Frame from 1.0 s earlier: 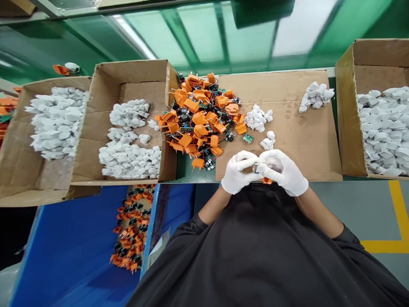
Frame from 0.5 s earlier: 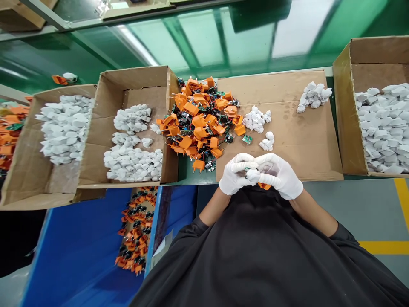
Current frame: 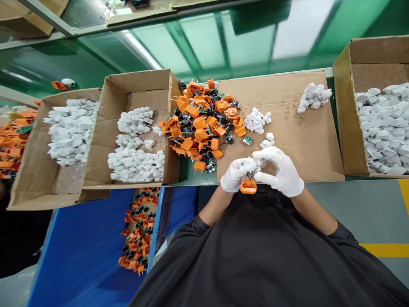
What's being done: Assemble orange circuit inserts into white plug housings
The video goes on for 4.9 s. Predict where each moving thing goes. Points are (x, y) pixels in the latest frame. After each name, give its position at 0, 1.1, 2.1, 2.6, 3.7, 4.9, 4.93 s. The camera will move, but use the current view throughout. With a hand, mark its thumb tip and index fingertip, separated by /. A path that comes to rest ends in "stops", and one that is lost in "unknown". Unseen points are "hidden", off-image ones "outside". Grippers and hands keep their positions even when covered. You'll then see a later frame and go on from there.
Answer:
orange plug insert with circuit board: (249, 183) (262, 180) (267, 182) (267, 182) (270, 180) (263, 182) (261, 183)
left hand: (254, 164)/(253, 172) (265, 182)/(258, 161) (272, 179)/(269, 168) (273, 179)/(266, 164) (270, 176)/(267, 166) (259, 172)/(261, 162) (258, 172)/(261, 162)
right hand: (253, 175)/(253, 157) (261, 174)/(259, 168) (262, 176)/(265, 167) (264, 175)/(262, 162) (265, 174)/(264, 165) (262, 170)/(259, 161) (260, 170)/(257, 162)

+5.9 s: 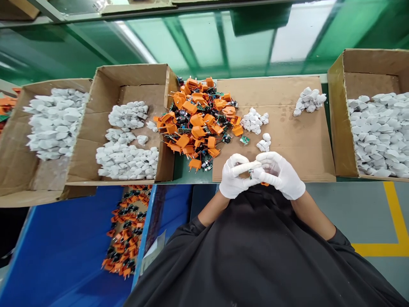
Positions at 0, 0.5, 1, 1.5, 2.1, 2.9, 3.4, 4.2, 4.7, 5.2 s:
orange plug insert with circuit board: (263, 182) (266, 191) (265, 190) (262, 187) (269, 172) (269, 173) (267, 172) (268, 181) (270, 185) (268, 185)
small white piece: (257, 174) (256, 181) (257, 182) (261, 179) (262, 172) hidden hidden (259, 169) stops
left hand: (264, 178)/(259, 165) (264, 190)/(263, 174) (265, 190)/(258, 179) (265, 185)/(259, 178) (260, 181)/(259, 151) (259, 172)/(264, 156) (255, 163)/(266, 156) (260, 171)/(262, 152) (267, 183)/(262, 161) (267, 178)/(261, 164)
right hand: (255, 176)/(256, 161) (261, 183)/(254, 168) (257, 180)/(256, 170) (257, 187)/(255, 173) (258, 175)/(254, 156) (257, 174)/(255, 170) (256, 175)/(253, 165) (262, 166)/(258, 161) (265, 165)/(266, 168) (262, 176)/(266, 164)

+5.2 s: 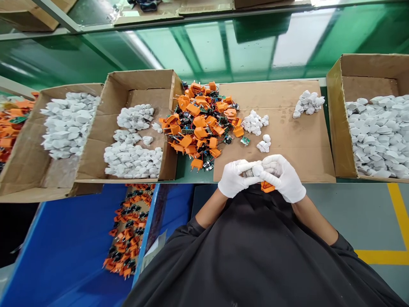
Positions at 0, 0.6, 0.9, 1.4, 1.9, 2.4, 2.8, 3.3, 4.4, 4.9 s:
small white piece: (258, 170) (259, 172) (258, 171) (259, 173) (261, 174) (261, 175) (260, 181) (259, 176) (257, 177) (254, 179)
left hand: (266, 178)/(261, 164) (262, 175)/(259, 165) (264, 176)/(259, 162) (259, 173)/(260, 165) (259, 176)/(264, 167) (261, 179)/(267, 171) (267, 186)/(267, 173) (265, 189)/(263, 174) (265, 188)/(262, 171) (263, 192)/(262, 172)
right hand: (261, 174)/(265, 164) (259, 177)/(258, 165) (260, 176)/(259, 163) (258, 179)/(261, 168) (260, 180)/(265, 170) (260, 179)/(267, 172) (263, 177)/(264, 172) (261, 179)/(262, 166) (265, 175)/(255, 168) (258, 177)/(255, 168)

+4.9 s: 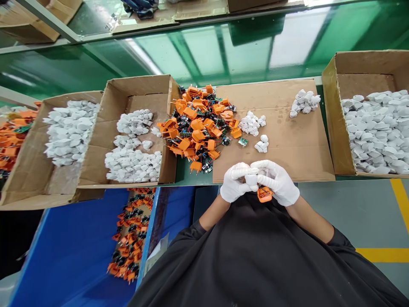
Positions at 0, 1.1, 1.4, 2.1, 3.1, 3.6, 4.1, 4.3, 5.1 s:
orange plug insert with circuit board: (264, 192) (257, 184) (261, 173) (245, 165) hidden (253, 67) (221, 51) (194, 38) (194, 38)
small white piece: (252, 180) (248, 168) (250, 164) (242, 156) hidden (205, 51) (230, 44) (192, 29) (192, 29)
left hand: (261, 192)/(260, 172) (259, 177)/(259, 166) (261, 178)/(260, 160) (260, 175)/(263, 162) (255, 169)/(252, 146) (252, 164)/(257, 155) stops
right hand: (255, 178)/(252, 169) (265, 164)/(260, 156) (260, 167)/(257, 158) (254, 174)/(253, 157) (256, 161)/(253, 148) (256, 62)/(261, 65) (255, 72)/(253, 70) (264, 120)/(259, 118) (266, 142)/(261, 140)

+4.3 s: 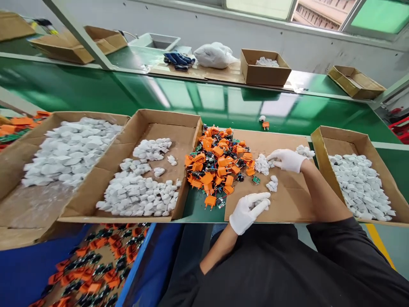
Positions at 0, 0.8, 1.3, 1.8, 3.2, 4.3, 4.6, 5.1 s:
orange plug insert with circuit board: (252, 175) (252, 175) (252, 175) (252, 175) (275, 199) (273, 202) stops
left hand: (268, 203)/(270, 196) (267, 202)/(268, 195) (277, 197)/(277, 195) (279, 204)/(275, 204) (274, 195)/(275, 189) (271, 199)/(268, 189) (275, 204)/(269, 192) (272, 202)/(268, 188)
right hand: (272, 163)/(268, 161) (275, 182)/(270, 180) (275, 203)/(269, 199) (283, 195)/(278, 193) (278, 196)/(279, 192) (276, 202)/(275, 190) (278, 202)/(273, 198) (278, 198)/(273, 189)

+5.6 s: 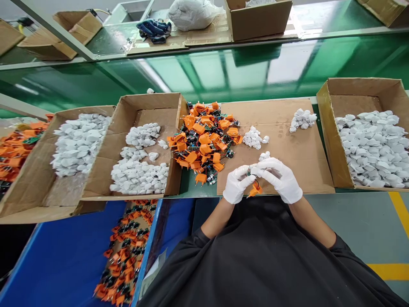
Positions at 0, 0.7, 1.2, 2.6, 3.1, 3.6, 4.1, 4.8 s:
orange plug insert with circuit board: (254, 185) (261, 192) (262, 193) (261, 198) (260, 194) (264, 188) (265, 187) (262, 199)
small white piece: (255, 171) (258, 179) (260, 183) (256, 191) (254, 183) (255, 186) (255, 187) (252, 186)
left hand: (255, 177)/(255, 173) (264, 189)/(260, 179) (264, 188)/(259, 176) (262, 197)/(260, 183) (261, 190)/(256, 176) (260, 192)/(256, 180) (257, 188)/(256, 178) (261, 204)/(257, 175)
right hand: (258, 173)/(254, 169) (263, 184)/(262, 180) (260, 189)/(255, 173) (257, 193)/(254, 180) (255, 179)/(253, 174) (254, 193)/(251, 174) (250, 189)/(249, 178) (254, 186)/(253, 180)

